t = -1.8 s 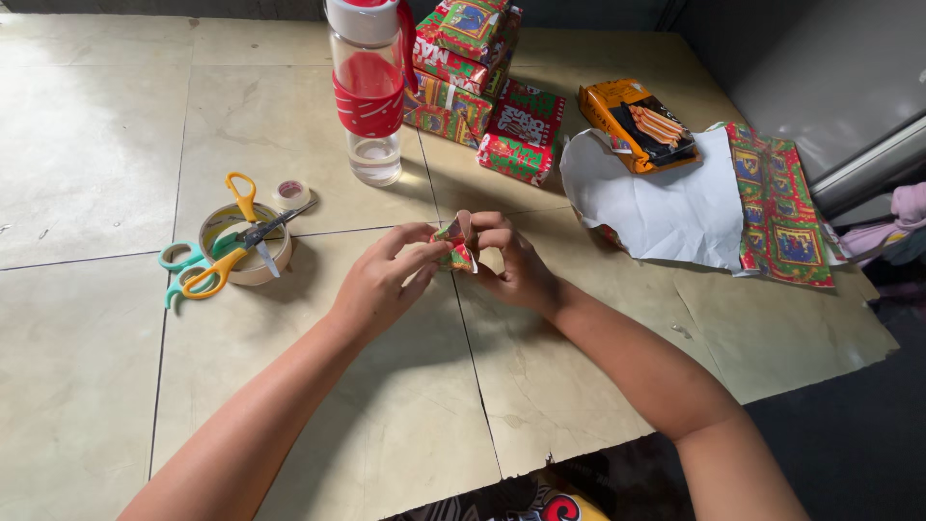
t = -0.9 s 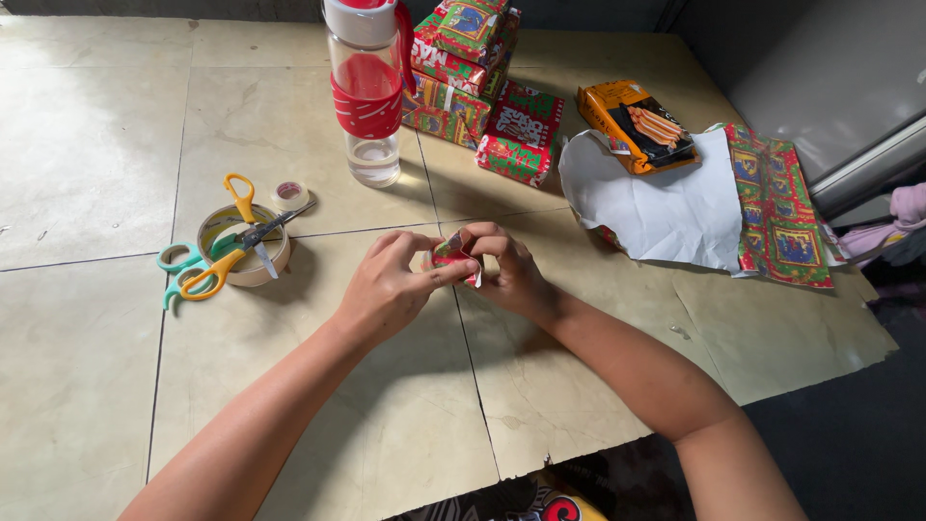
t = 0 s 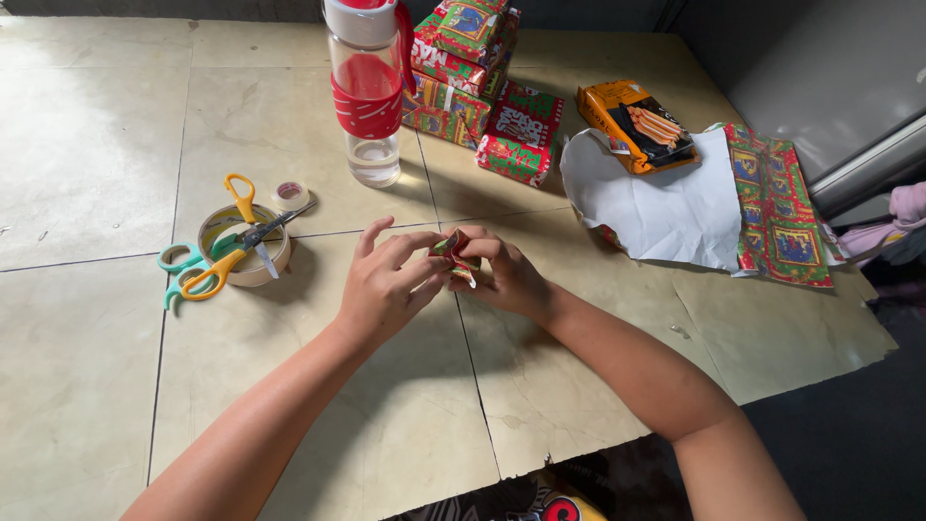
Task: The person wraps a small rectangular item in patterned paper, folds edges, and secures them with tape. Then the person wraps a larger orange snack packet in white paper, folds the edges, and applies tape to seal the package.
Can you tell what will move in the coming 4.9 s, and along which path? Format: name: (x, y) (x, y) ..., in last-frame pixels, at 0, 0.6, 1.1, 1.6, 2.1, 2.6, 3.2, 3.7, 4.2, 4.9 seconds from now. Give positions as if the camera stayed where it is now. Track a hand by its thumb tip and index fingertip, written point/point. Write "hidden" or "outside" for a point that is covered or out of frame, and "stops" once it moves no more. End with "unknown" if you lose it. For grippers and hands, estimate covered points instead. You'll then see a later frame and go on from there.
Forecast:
small box in red and green patterned wrapping paper: (454, 259) (449, 259) (445, 256) (444, 256) (441, 257) (439, 257) (437, 257) (435, 258) (435, 262) (432, 264)
left hand: (441, 279)/(446, 263) (445, 276)/(443, 261) (433, 272)/(436, 248) (434, 273)/(443, 242) (432, 275)/(446, 234) (435, 273)/(431, 240) (445, 274)/(442, 264) (445, 270)/(440, 249) (447, 278)/(436, 252) (442, 271)/(441, 259)
right hand: (446, 286)/(463, 255) (459, 273)/(457, 254) (462, 271)/(461, 254) (459, 273)/(463, 258) (455, 274)/(463, 254) (454, 275)/(458, 252) (455, 275)/(446, 255) (452, 278)/(447, 255) (455, 276)/(444, 252) (449, 284)/(442, 262)

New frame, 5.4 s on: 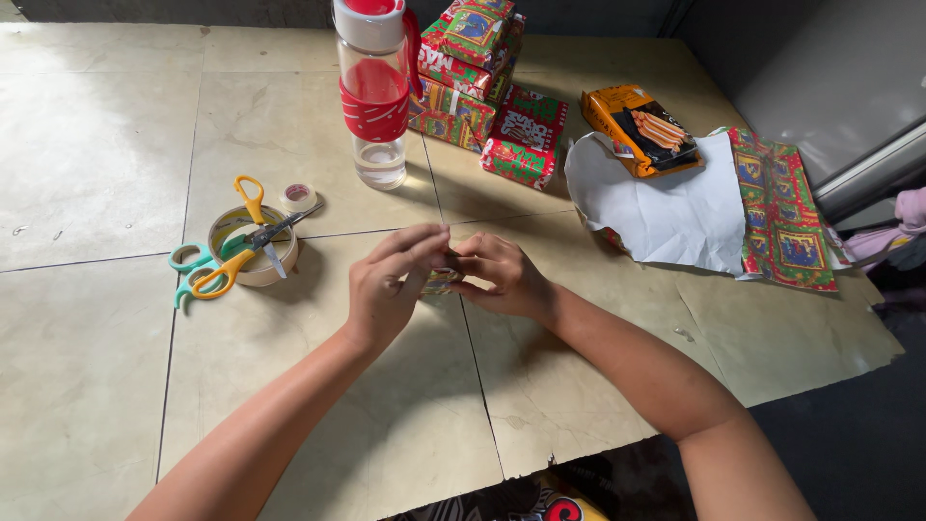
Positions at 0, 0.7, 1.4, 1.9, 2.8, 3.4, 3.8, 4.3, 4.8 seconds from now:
small box in red and green patterned wrapping paper: (438, 274) (437, 274) (441, 267) (445, 253) (446, 252) (455, 259) (458, 257) (455, 249) (452, 252)
left hand: (434, 255)/(445, 236) (443, 248)/(443, 240) (438, 286)/(447, 240) (436, 269)/(418, 237) (428, 255)/(428, 225) (432, 266)/(446, 235) (436, 269)/(449, 238) (432, 258)/(439, 233) (434, 260)/(439, 240)
right hand: (455, 284)/(447, 264) (455, 285)/(449, 267) (460, 283)/(435, 270) (456, 272)/(469, 226) (455, 274)/(460, 238) (481, 244)/(457, 240) (485, 246)/(479, 243) (495, 235)/(502, 221) (459, 272)/(479, 236)

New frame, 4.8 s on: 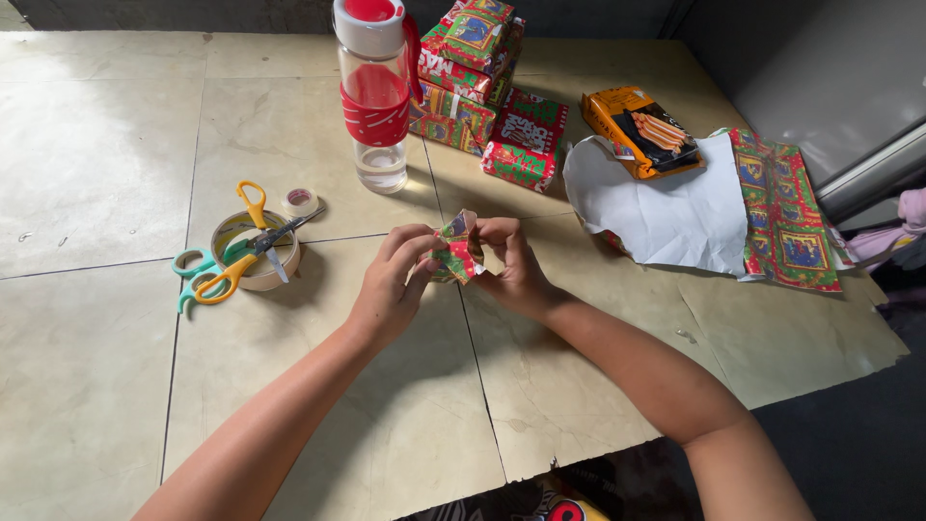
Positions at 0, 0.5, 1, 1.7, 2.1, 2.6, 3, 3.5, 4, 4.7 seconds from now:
left hand: (436, 263)/(441, 242) (444, 276)/(447, 250) (443, 273)/(450, 244) (436, 282)/(452, 221) (438, 273)/(424, 236) (439, 270)/(429, 228) (430, 257)/(428, 238) (447, 274)/(453, 249) (437, 260)/(446, 245) (445, 254)/(452, 240)
right hand: (461, 275)/(481, 238) (462, 276)/(477, 247) (470, 266)/(480, 238) (469, 268)/(479, 242) (468, 265)/(479, 240) (469, 266)/(478, 241) (469, 265)/(479, 238) (470, 270)/(465, 233) (466, 270)/(467, 235) (460, 279)/(462, 243)

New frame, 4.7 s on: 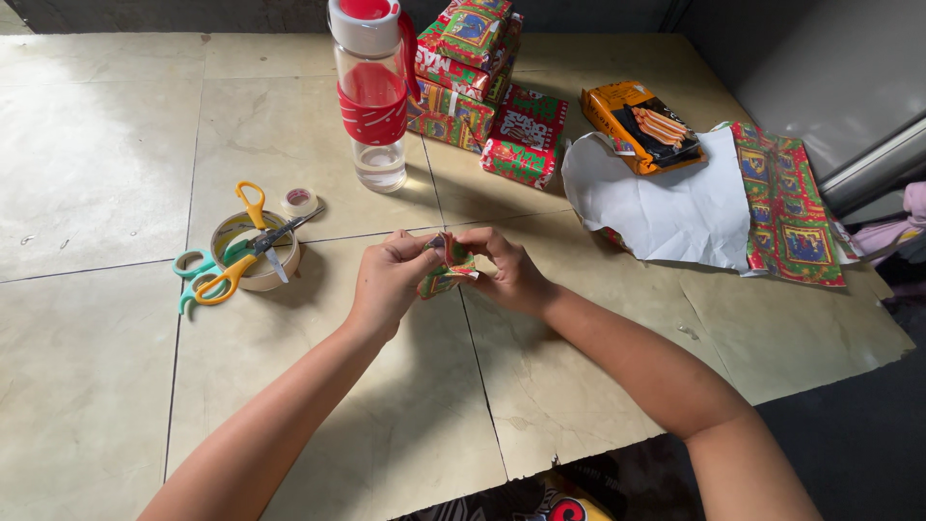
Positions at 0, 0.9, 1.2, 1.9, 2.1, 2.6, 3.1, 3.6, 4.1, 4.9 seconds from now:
left hand: (442, 252)/(450, 238) (435, 247)/(448, 228) (434, 242)/(446, 229) (434, 236)/(447, 230) (435, 241)/(442, 227) (442, 245)/(437, 214) (436, 259)/(431, 253) stops
right hand: (458, 277)/(460, 241) (454, 284)/(457, 262) (454, 284)/(457, 264) (455, 285)/(456, 264) (454, 286)/(456, 268) (455, 286)/(452, 266) (452, 286)/(460, 253) (454, 284)/(457, 254) (453, 285)/(451, 264) (437, 282)/(453, 265)

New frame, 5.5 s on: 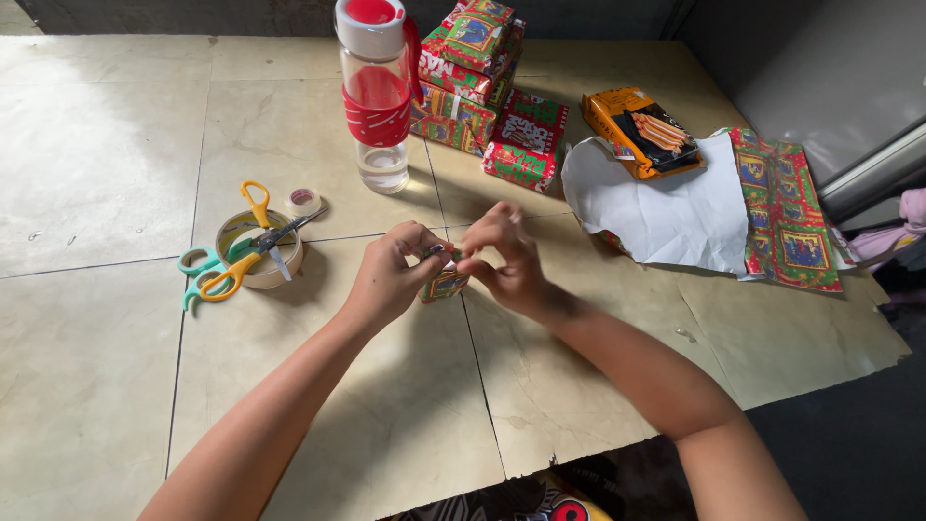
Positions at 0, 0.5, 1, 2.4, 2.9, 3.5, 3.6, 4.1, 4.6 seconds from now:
left hand: (445, 256)/(442, 253) (440, 251)/(437, 253) (443, 263)/(440, 259) (444, 261)/(447, 256) (445, 260)/(447, 252) (449, 258)/(444, 249) (448, 255)/(431, 235) (454, 274)/(446, 261) (450, 272)/(445, 264)
right hand: (453, 268)/(469, 250) (435, 281)/(440, 271) (443, 292)/(459, 277) (448, 292)/(465, 274) (445, 286)/(467, 272) (458, 283)/(467, 267) (459, 280)/(469, 267) (465, 267)/(472, 265) (461, 270)/(472, 261)

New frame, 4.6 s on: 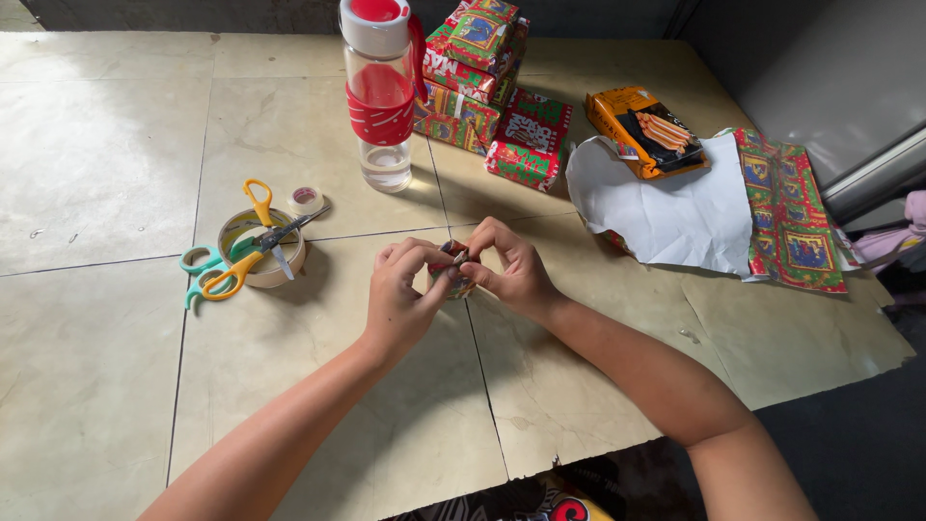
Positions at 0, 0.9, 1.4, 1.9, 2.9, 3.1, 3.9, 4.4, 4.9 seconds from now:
small box in red and green patterned wrapping paper: (453, 272) (451, 271) (451, 273) (455, 277) (458, 276) (457, 276) (452, 292) (456, 299) (457, 298)
left hand: (452, 274)/(447, 266) (452, 269)/(442, 234) (451, 266)/(436, 225) (451, 266)/(449, 252) (457, 270)/(460, 253) (459, 275)/(459, 251) (457, 267)/(452, 252) (462, 322)/(448, 266) (455, 335)/(443, 264)
right hand: (464, 272)/(474, 263) (461, 264)/(463, 242) (456, 254)/(450, 239) (464, 269)/(464, 259) (467, 265)/(469, 261) (466, 264)/(467, 263) (470, 268)/(463, 260) (477, 281)/(465, 272) (476, 279)/(461, 269)

